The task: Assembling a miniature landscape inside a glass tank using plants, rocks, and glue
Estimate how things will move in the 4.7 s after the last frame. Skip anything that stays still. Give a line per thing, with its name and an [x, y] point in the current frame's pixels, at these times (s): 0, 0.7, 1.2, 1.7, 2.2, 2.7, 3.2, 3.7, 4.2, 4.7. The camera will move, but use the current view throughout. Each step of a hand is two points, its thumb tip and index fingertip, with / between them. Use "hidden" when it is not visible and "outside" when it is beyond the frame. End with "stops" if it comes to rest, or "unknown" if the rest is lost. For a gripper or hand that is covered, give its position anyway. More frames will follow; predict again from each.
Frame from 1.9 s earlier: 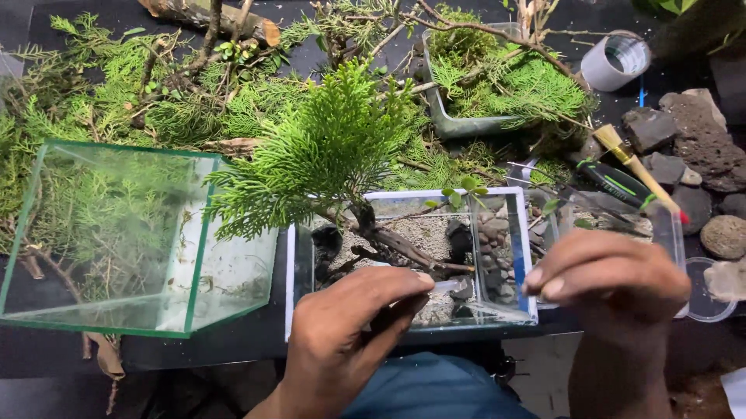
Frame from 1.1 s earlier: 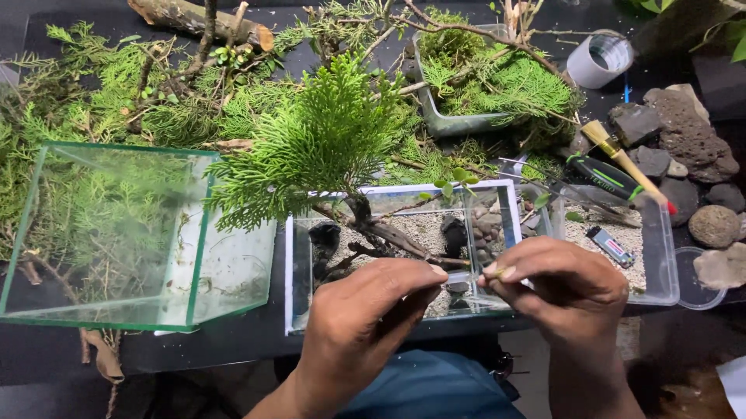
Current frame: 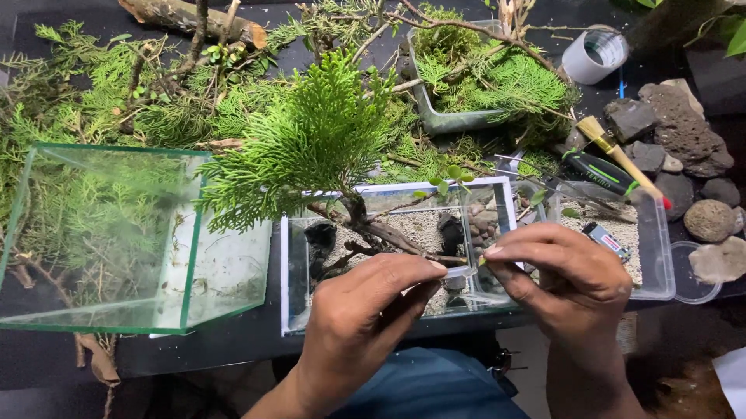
tiny green leaf: [483, 261] [480, 261] [530, 229] [527, 230] [507, 249] [486, 269] [477, 261] [469, 269] [496, 287] [472, 269]
right hand: [492, 266]/[496, 252] [484, 266]/[493, 249] [534, 232]/[529, 222] [531, 230]/[524, 223] [512, 253]/[505, 244] [488, 272]/[500, 260] [488, 269]/[510, 263] [476, 281]/[505, 281] [509, 290]/[565, 285] [481, 274]/[528, 309]

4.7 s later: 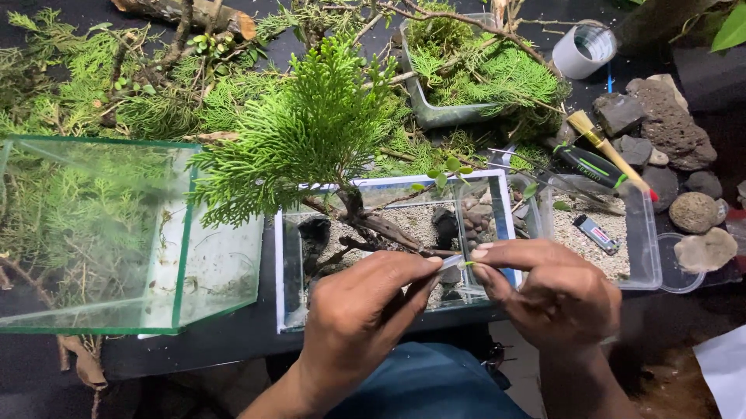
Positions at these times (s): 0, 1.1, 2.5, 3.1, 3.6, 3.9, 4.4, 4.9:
small translucent glue tube: [450, 262] [448, 260] [448, 257] [448, 255] [445, 253] [445, 253] [447, 255] [475, 293]
tiny green leaf: [469, 263] [464, 255] [465, 257] [468, 250] [462, 255] [455, 260] [515, 306] [488, 257]
left hand: [430, 286]/[435, 264] [430, 286]/[432, 268] [429, 288]/[432, 271] [431, 287]/[434, 271] [428, 288]/[431, 269] [430, 285]/[432, 267] [428, 288]/[434, 267] [451, 328]/[457, 302]
right hand: [478, 268]/[525, 301] [468, 265]/[523, 299] [472, 274]/[522, 304] [474, 269]/[524, 300] [464, 272]/[513, 304] [460, 278]/[511, 300] [526, 309]/[593, 292] [503, 263]/[552, 306]

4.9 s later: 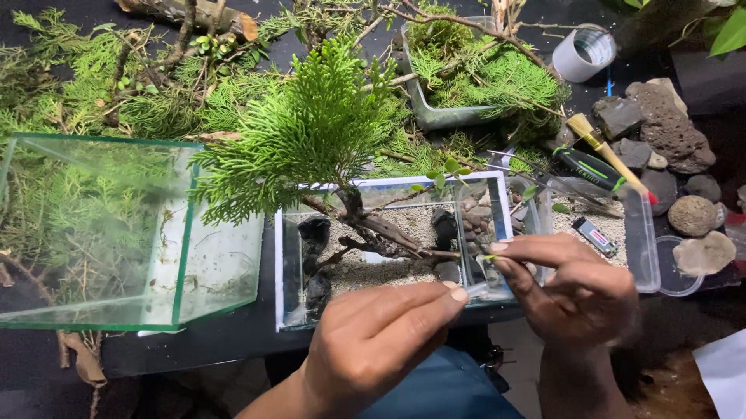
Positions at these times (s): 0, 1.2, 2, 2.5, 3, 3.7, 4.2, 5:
small translucent glue tube: [472, 292] [478, 297] [426, 290] [394, 286] [391, 285] hidden hidden hidden
tiny green leaf: [486, 257] [552, 250] [450, 210] [480, 229] [466, 231] [425, 208] [421, 206] [428, 211]
left hand: [448, 326]/[455, 300] [445, 322]/[462, 302] [375, 291]/[403, 273] [379, 294]/[408, 279] [371, 290]/[400, 275] [393, 274]/[407, 235] [405, 280]/[417, 218] [400, 257]/[393, 190]
right hand: [501, 263]/[549, 306] [564, 248]/[632, 244] [463, 221]/[470, 219] [496, 230]/[494, 227] [477, 241]/[482, 228] [437, 219]/[475, 209] [443, 217]/[444, 196] [446, 210]/[489, 222]

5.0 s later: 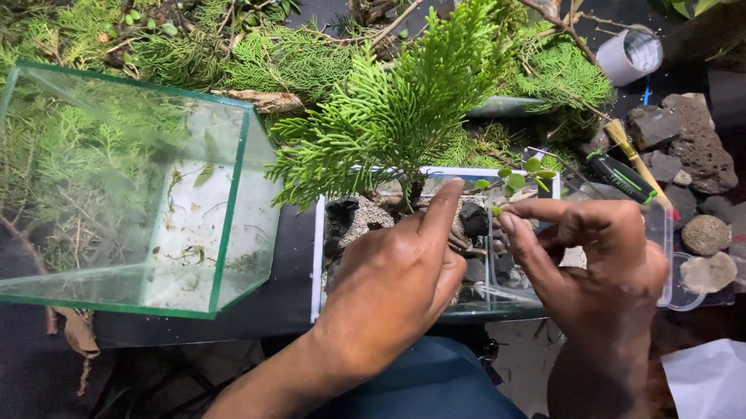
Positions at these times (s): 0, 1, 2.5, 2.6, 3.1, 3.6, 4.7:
tiny green leaf: [495, 211] [499, 197] [489, 195] stops
right hand: [510, 211]/[564, 231] [506, 205]/[580, 208] [499, 207]/[573, 207] [498, 207]/[573, 207] [510, 221]/[580, 216] [509, 239]/[540, 232] [495, 209]/[502, 206]

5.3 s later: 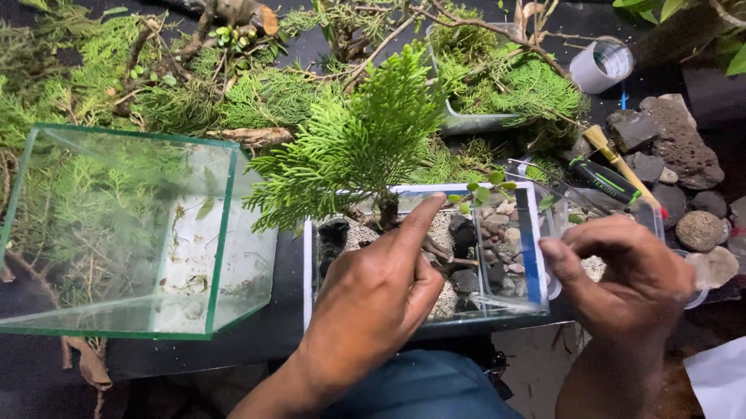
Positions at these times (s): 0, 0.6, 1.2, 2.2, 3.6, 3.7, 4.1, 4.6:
small translucent glue tube: hidden hidden [363, 296] [366, 273] [402, 263] [410, 267] [459, 279] [499, 287]
left hand: [424, 264]/[439, 195] [392, 313]/[414, 261] [350, 301]/[361, 264] [358, 286]/[364, 253] [393, 288]/[398, 247] [409, 289]/[416, 250] [448, 301]/[463, 273] [473, 304]/[494, 283]
right hand: [551, 238]/[572, 248] [565, 236]/[572, 228] [563, 225]/[570, 219] [430, 155]/[427, 185] [578, 177]/[584, 159] [580, 199]/[588, 184] [577, 257]/[597, 247] [591, 263]/[587, 256]

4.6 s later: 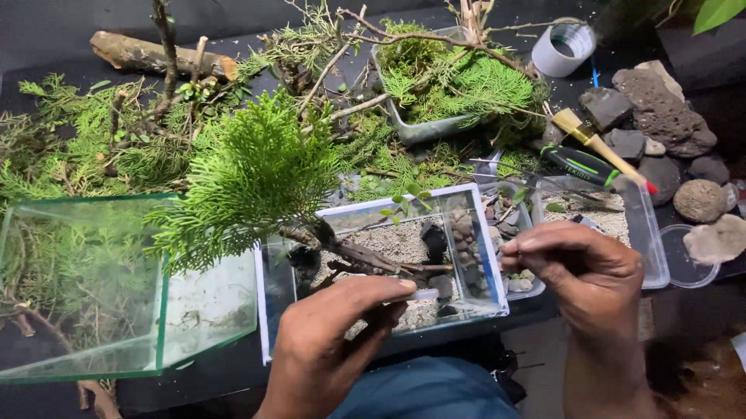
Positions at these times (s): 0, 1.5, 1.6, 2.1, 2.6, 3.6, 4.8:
small translucent glue tube: [417, 294] [337, 295] [338, 300] [355, 271] [377, 256] stops
left hand: [396, 314]/[409, 292] [341, 304]/[327, 300] [354, 315]/[329, 301] [345, 251]/[350, 225] [343, 250]/[351, 247] stops
right hand: [530, 257]/[526, 250] [380, 219]/[374, 208] [381, 220]/[373, 209] [374, 219]/[369, 211] [356, 211]/[372, 215] [349, 210]/[362, 222] [367, 225]/[356, 215]

